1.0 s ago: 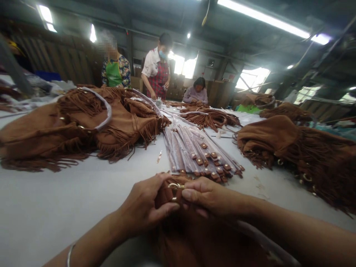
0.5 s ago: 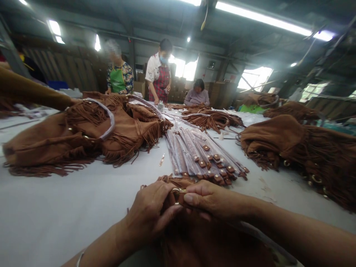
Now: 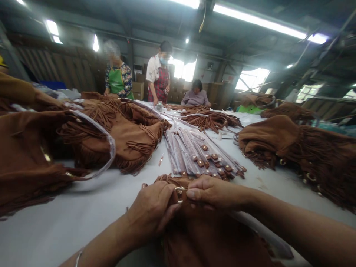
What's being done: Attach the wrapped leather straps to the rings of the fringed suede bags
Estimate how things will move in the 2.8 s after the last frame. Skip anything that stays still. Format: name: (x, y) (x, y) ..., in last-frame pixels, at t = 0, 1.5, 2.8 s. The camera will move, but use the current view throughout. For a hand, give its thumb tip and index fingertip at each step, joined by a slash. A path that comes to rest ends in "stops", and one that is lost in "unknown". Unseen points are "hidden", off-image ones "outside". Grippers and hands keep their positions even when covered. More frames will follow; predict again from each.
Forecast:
brown fringed suede bag: (206, 237) (217, 242) (225, 259)
plastic-wrapped leather strap with gold clasp: (257, 226) (285, 256) (216, 182)
left hand: (176, 202)/(175, 198) (180, 211)/(179, 184) (169, 190)/(163, 174)
right hand: (184, 193)/(194, 209) (189, 196)/(196, 214) outside

